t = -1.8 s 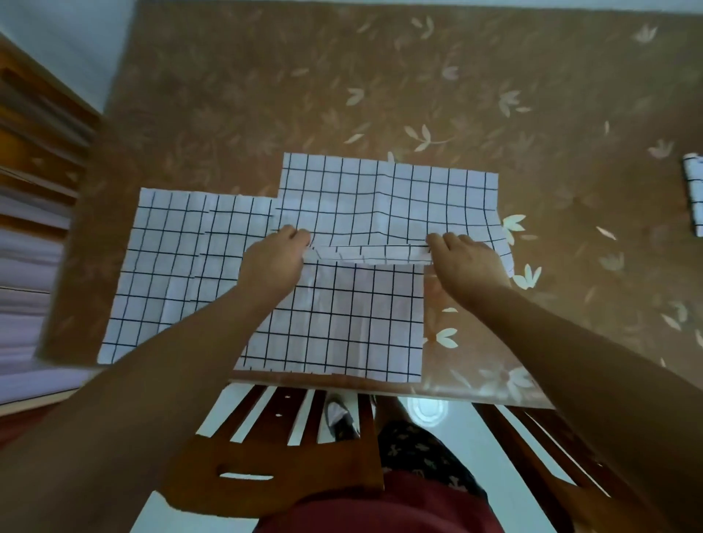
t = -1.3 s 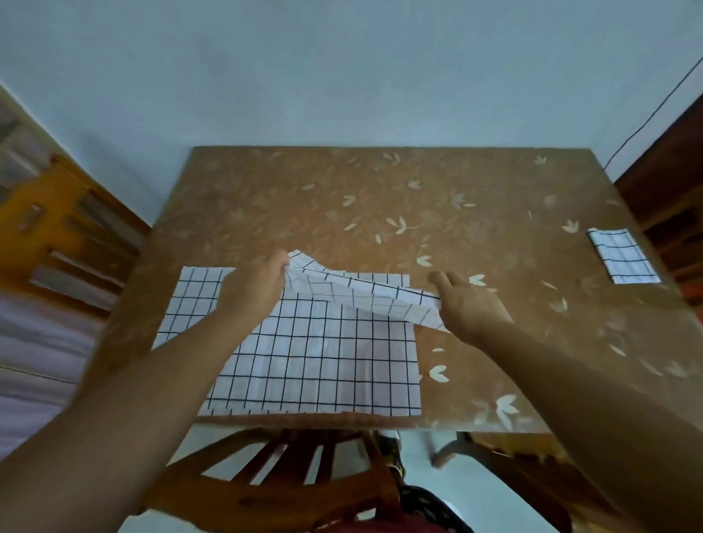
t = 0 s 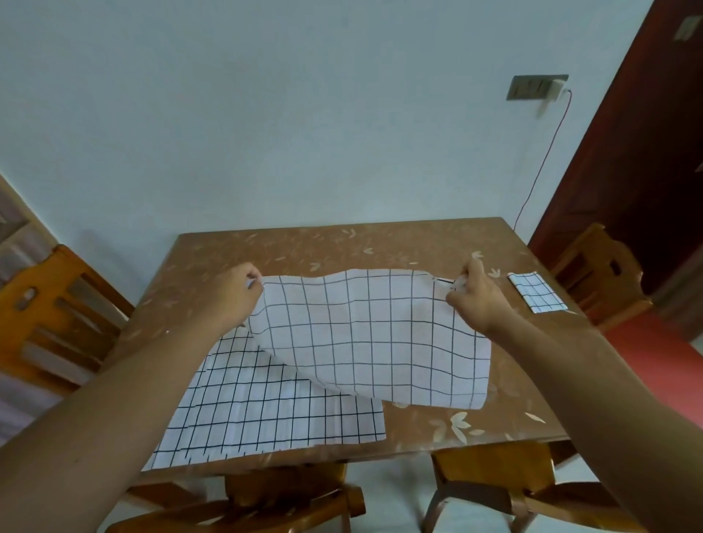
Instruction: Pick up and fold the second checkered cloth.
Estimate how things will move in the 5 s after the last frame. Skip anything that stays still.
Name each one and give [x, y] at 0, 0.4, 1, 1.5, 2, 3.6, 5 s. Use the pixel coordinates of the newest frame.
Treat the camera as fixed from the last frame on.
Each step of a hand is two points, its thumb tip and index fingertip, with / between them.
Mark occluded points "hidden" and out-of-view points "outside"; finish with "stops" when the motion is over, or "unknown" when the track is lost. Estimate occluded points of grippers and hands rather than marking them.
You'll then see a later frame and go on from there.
white checkered cloth: [371, 335] [418, 334] [476, 305] [510, 293] [496, 303] [326, 340] [383, 294]
left hand: [257, 281]/[262, 286] [316, 274]/[318, 279] [358, 285]/[357, 291] [454, 289]/[447, 286] [433, 250]/[467, 243] [236, 258]/[274, 235] [297, 260]/[297, 255]
right hand: [450, 295]/[458, 281] [493, 277]/[499, 283] [550, 251]/[554, 257] [536, 237]/[536, 247] [523, 254]/[520, 270] [355, 308]/[360, 316] [471, 251]/[459, 243]

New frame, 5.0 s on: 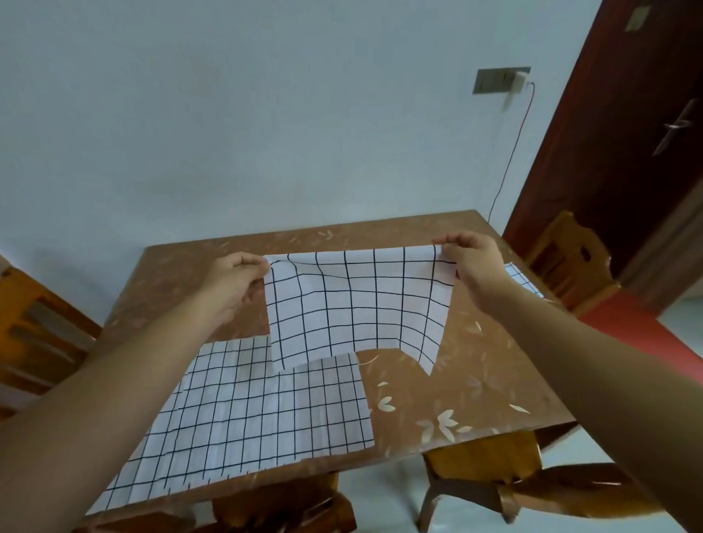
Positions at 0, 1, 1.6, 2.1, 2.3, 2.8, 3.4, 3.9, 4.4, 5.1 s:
white checkered cloth: [360, 302] [439, 251] [463, 247] [478, 270] [466, 279] [458, 276] [462, 244] [467, 272] [462, 262] [463, 271]
left hand: [268, 272]/[268, 267] [335, 209]/[336, 216] [417, 171]/[413, 183] [484, 190]/[482, 196] [464, 189]/[459, 194] [467, 191]/[463, 195] [415, 232]/[388, 246] [422, 251]/[421, 250] [412, 261]/[402, 241] [412, 250]/[410, 240]
right hand: [446, 252]/[433, 244] [523, 191]/[521, 202] [554, 228]/[555, 236] [478, 253]/[472, 253] [478, 259]/[501, 271] [479, 273]/[493, 276] [506, 224]/[486, 235] [511, 241]/[503, 242] [511, 238]/[499, 231] [509, 240]/[504, 237]

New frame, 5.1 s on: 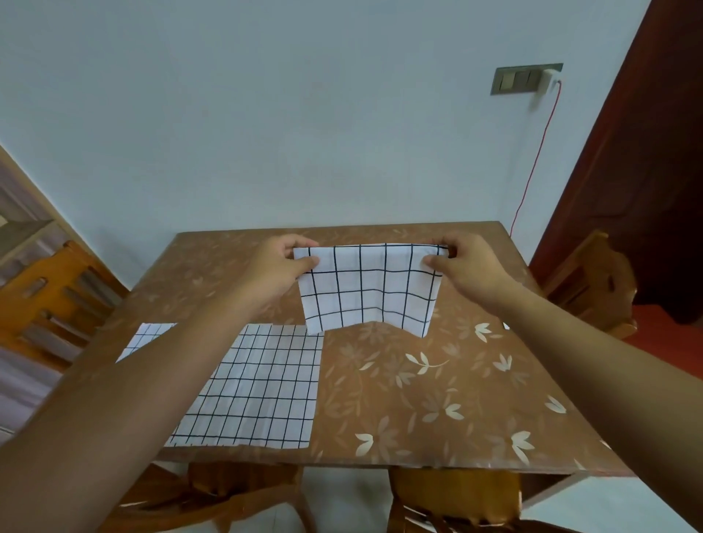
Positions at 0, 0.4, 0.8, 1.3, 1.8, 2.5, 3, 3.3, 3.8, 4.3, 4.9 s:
white checkered cloth: [370, 286] [366, 279] [355, 280] [343, 276] [311, 280] [205, 276] [215, 301] [220, 316] [229, 301] [204, 317] [209, 306]
left hand: [317, 259]/[319, 248] [310, 242]/[309, 244] [299, 232]/[302, 234] [294, 227]/[294, 238] [248, 241]/[250, 246] [135, 231]/[144, 248] [163, 247]/[171, 234] [218, 272]/[213, 278] [197, 268]/[180, 288] [192, 263]/[203, 258] [174, 253]/[170, 260]
right hand: [427, 258]/[422, 254] [431, 239]/[432, 253] [427, 228]/[429, 238] [412, 236]/[416, 252] [372, 235]/[367, 228] [283, 230]/[276, 237] [250, 230]/[253, 235] [210, 247]/[220, 245] [248, 243]/[262, 262] [204, 281]/[218, 296] [249, 268]/[267, 290]

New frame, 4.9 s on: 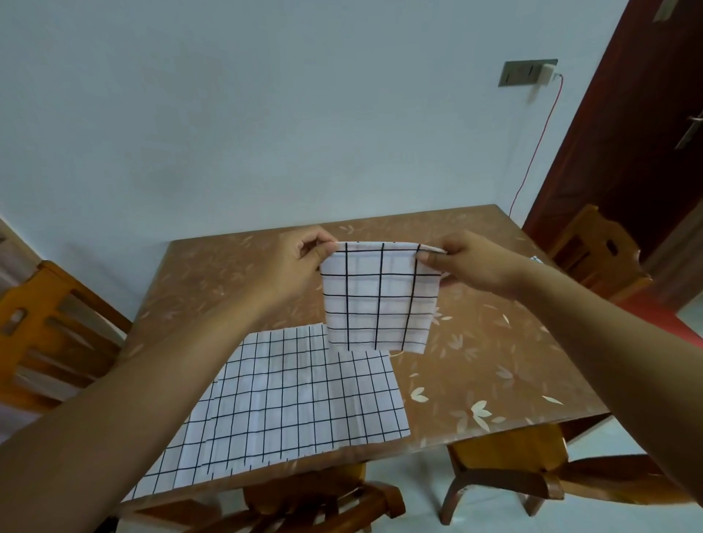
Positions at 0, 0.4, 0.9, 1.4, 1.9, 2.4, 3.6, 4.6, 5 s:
white checkered cloth: [380, 297] [361, 289] [377, 283] [384, 314] [385, 302] [381, 301] [488, 320] [515, 354] [512, 364]
left hand: [333, 245]/[341, 251] [316, 201]/[321, 205] [333, 270]/[338, 259] [335, 281]/[346, 275] [321, 279]/[339, 278] [338, 286]/[343, 268] [454, 333]/[456, 320] [496, 372]/[495, 365] [496, 382]/[486, 374]
right hand: [417, 253]/[428, 274] [399, 273]/[388, 264] [405, 269]/[400, 253] [419, 290]/[409, 268] [444, 285]/[416, 285] [418, 286]/[412, 282] [517, 345]/[512, 323] [548, 364]/[534, 353] [541, 377]/[532, 370]

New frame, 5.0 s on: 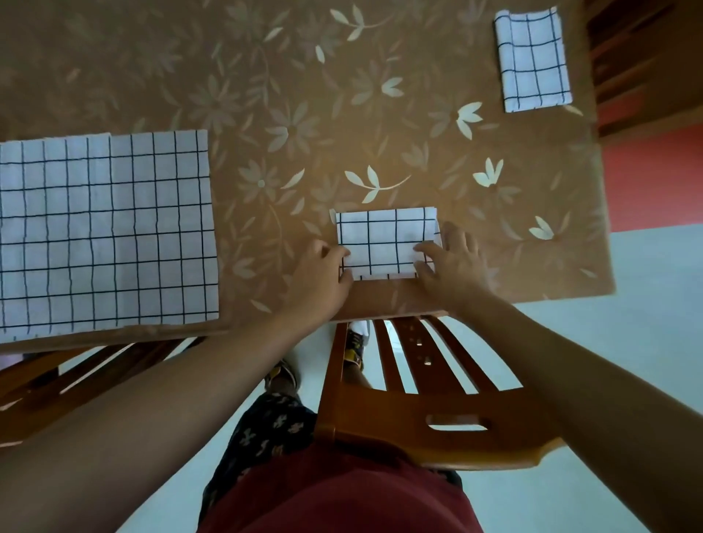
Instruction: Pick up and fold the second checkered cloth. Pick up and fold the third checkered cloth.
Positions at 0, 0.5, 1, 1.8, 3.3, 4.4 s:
left hand: [349, 268]/[347, 251] [372, 260]/[359, 221] [375, 254]/[361, 214] [315, 269]/[301, 222] outside [37, 277]/[21, 215]
right hand: [421, 266]/[419, 249] [392, 255]/[395, 211] [386, 247]/[387, 211] [392, 259]/[394, 214] [50, 329]/[76, 277] [131, 274]/[133, 209]

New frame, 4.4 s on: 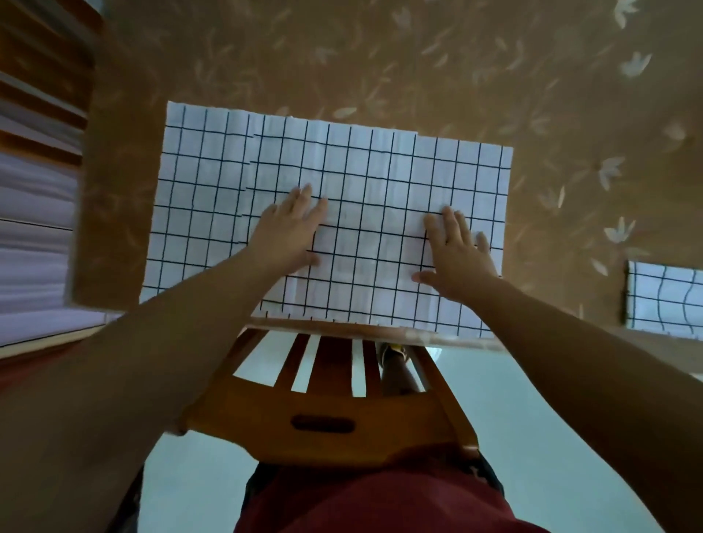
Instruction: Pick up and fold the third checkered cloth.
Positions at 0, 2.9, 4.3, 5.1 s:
white checkered cloth: [373, 229] [574, 285] [524, 312] [523, 282]
left hand: [318, 260]/[320, 197] [515, 318]/[462, 308] [390, 306]/[391, 246] [456, 332]/[372, 251]
right hand: [412, 276]/[432, 214] outside outside outside

